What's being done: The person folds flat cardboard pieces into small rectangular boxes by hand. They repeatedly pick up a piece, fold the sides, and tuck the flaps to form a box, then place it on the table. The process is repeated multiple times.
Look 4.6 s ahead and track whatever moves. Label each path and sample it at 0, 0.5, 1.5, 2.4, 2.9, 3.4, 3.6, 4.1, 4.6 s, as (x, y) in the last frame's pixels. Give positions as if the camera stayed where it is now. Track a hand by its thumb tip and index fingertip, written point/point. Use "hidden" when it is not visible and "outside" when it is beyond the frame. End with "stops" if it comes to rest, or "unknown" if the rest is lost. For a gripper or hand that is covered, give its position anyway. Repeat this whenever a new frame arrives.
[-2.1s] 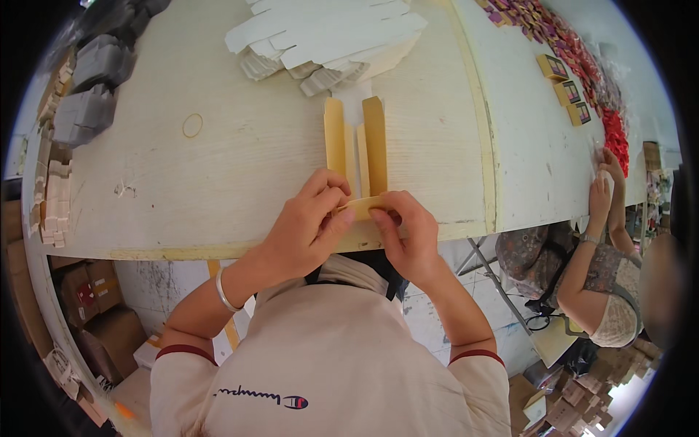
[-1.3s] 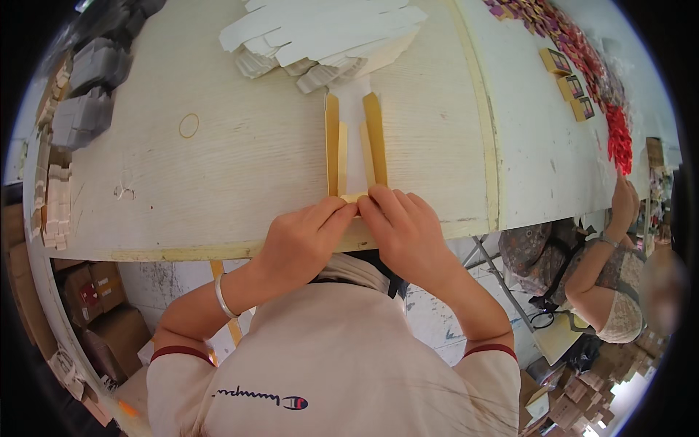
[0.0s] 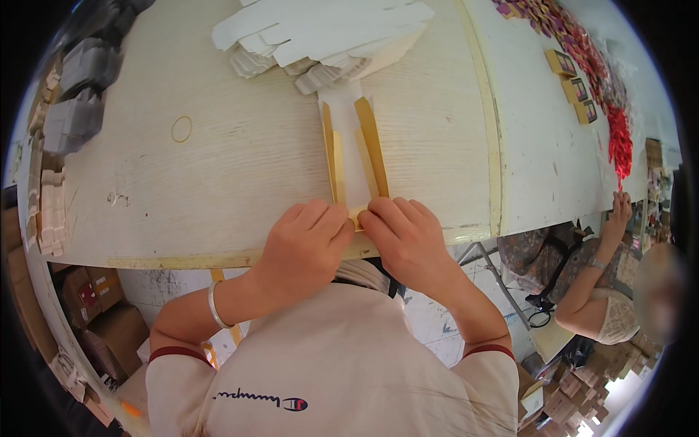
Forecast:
gold and white cardboard box: (354, 162) (353, 164) (376, 182) (334, 188) (335, 173) (332, 165) (332, 164) stops
left hand: (342, 233)/(343, 229) (333, 229)/(338, 214) (318, 226)/(319, 211) (322, 249)/(318, 241) (342, 226)/(345, 221) (338, 223)/(342, 216) (336, 223)/(349, 205) (330, 217)/(331, 200) (327, 218)/(331, 189)
right hand: (377, 233)/(366, 221) (368, 233)/(365, 227) (397, 219)/(396, 187) (370, 239)/(371, 226) (354, 227)/(360, 215) (368, 244)/(358, 239) (365, 234)/(354, 227) (358, 220)/(353, 205) (365, 211)/(352, 201)

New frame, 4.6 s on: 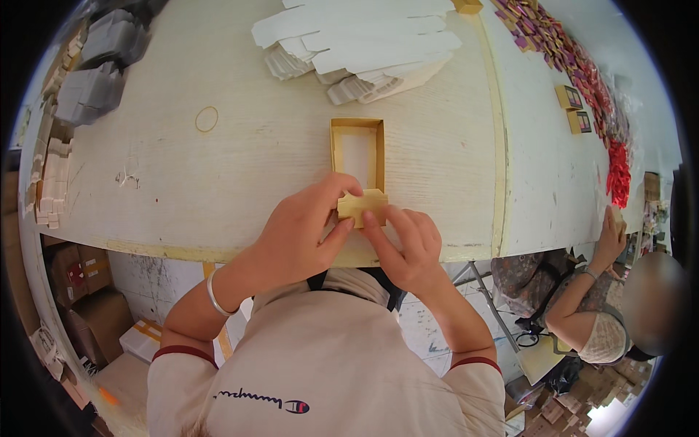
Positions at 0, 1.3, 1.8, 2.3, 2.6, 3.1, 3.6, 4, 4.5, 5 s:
gold and white cardboard box: (358, 168) (357, 184) (475, 42) (466, 30) stops
gold and white cardboard box: (356, 33) (356, 33) (356, 33) (356, 28) (359, 8) (359, 25) (368, 192) (354, 187) (354, 211) (358, 203)
left hand: (343, 224)/(351, 197) (348, 174)/(362, 141) (365, 72)/(368, 40) (319, 80)/(342, 65) (288, 21)/(303, 13) (326, 47)/(332, 21) (321, 269)/(330, 264) (340, 251)/(338, 245) (343, 265)/(349, 250) (346, 244)/(349, 230)
right hand: (379, 222)/(370, 211) (366, 244)/(362, 238) (492, 77)/(493, 70) (399, 95)/(396, 55) (420, 38)/(410, 21) (410, 32)/(416, 36) (406, 269)/(402, 261) (374, 251)/(377, 240) (374, 266)/(379, 248) (376, 252)/(371, 242)

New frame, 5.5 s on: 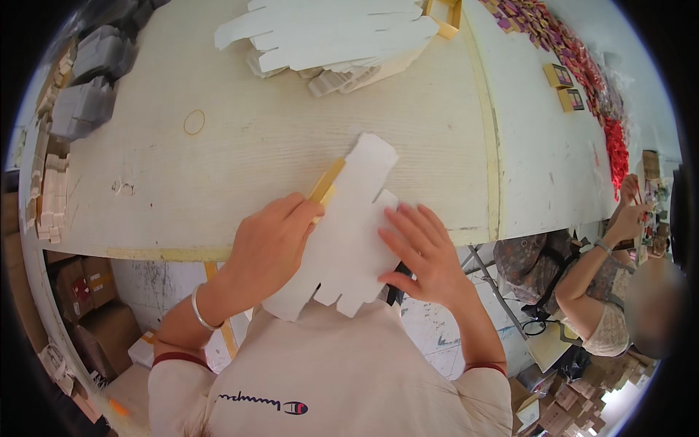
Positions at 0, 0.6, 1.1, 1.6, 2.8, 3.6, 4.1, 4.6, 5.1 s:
gold and white cardboard box: (339, 232) (350, 222) (334, 202) (333, 209) (345, 184) (366, 179) (362, 181) (354, 183) (349, 174)
left hand: (310, 227)/(320, 206) (318, 197)/(337, 174) (314, 266)/(319, 239) (311, 256)/(323, 241) (309, 203)/(334, 192) (344, 238)/(348, 234) (342, 243)/(349, 239) (347, 250)/(344, 239) (341, 228)/(343, 222)
right hand: (381, 269)/(383, 230) (370, 266)/(368, 262) (358, 235)/(355, 223) (360, 257)/(356, 229) (348, 243)/(351, 233) (360, 249)/(369, 236) (362, 271)/(361, 268) (363, 237)/(369, 228) (365, 235)/(359, 222)

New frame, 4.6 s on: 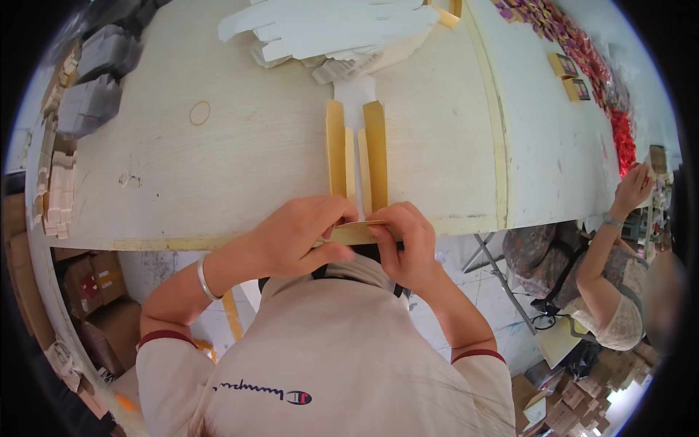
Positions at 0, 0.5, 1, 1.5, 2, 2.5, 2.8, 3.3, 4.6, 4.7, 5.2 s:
gold and white cardboard box: (357, 166) (355, 160) (359, 159) (359, 161) (344, 174) (360, 173) (358, 170) (354, 184) (337, 160) (335, 160) (341, 157)
left hand: (353, 237)/(350, 227) (346, 215)/(349, 208) (326, 230)/(339, 220) (326, 223)/(330, 222) (330, 217)/(330, 174) (333, 199)/(321, 135) (332, 199)/(332, 141) (313, 178)/(334, 135) (346, 216)/(349, 208) (344, 215)/(347, 211) (356, 236)/(353, 190)
right hand: (369, 225)/(375, 214) (371, 223)/(364, 209) (372, 229)/(365, 223) (379, 229)/(369, 224) (370, 240)/(358, 226) (349, 234)/(337, 217) (342, 234)/(330, 231) (386, 210)/(378, 191) (366, 217)/(358, 204) (377, 230)/(356, 204) (368, 232)/(356, 215)

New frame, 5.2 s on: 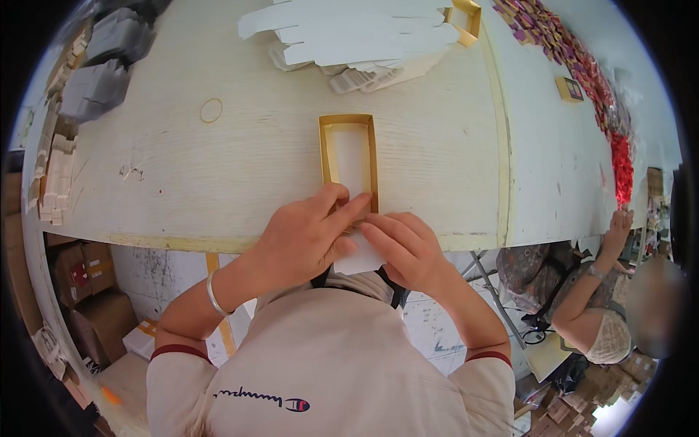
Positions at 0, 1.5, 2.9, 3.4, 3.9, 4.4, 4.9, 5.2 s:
gold and white cardboard box: (349, 167) (357, 167) outside stops
gold and white cardboard sheet: (349, 28) (349, 28) (349, 28) (349, 28) (338, 10) (356, 11) (342, 25) (405, 18)
left hand: (363, 247)/(362, 202) (337, 225)/(345, 213) (306, 210)/(309, 205) (305, 202)/(307, 199) (324, 80)/(332, 50) (304, 30)/(308, 13) (299, 20)/(299, 19) (335, 122)/(367, 109)
right hand: (373, 244)/(364, 227) (371, 227)/(364, 211) unknown

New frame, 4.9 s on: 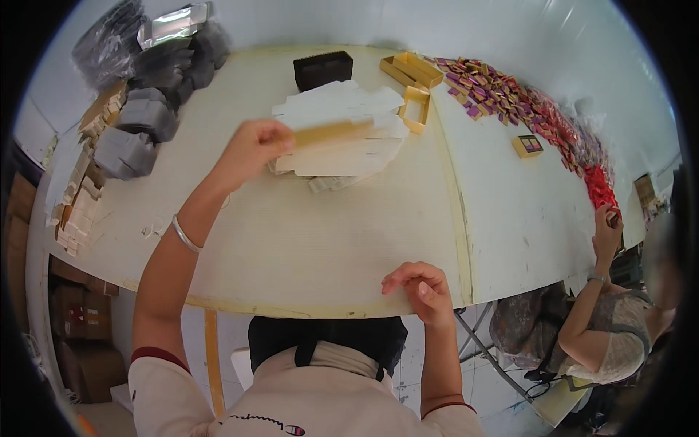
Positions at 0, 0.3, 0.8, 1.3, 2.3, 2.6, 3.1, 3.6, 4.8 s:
gold and white cardboard sheet: (325, 133) (360, 128) (354, 269) (346, 283) (338, 291) (344, 294) (341, 270) (341, 281) (340, 274)
left hand: (289, 133)/(290, 132) (303, 208)/(320, 199) (335, 325)/(335, 316) (338, 329)/(337, 305) (319, 303)/(314, 300) (322, 273)/(331, 266) (330, 315)/(332, 292) (315, 298)/(326, 292) (308, 288)/(316, 282)
right hand: (420, 285)/(395, 276) (441, 291)/(452, 253) (379, 322)/(379, 315) (365, 323)/(367, 306) (351, 327)/(341, 292) (373, 334)/(364, 320) (354, 296)/(356, 287) (367, 302)/(358, 292) (344, 318)/(342, 312)

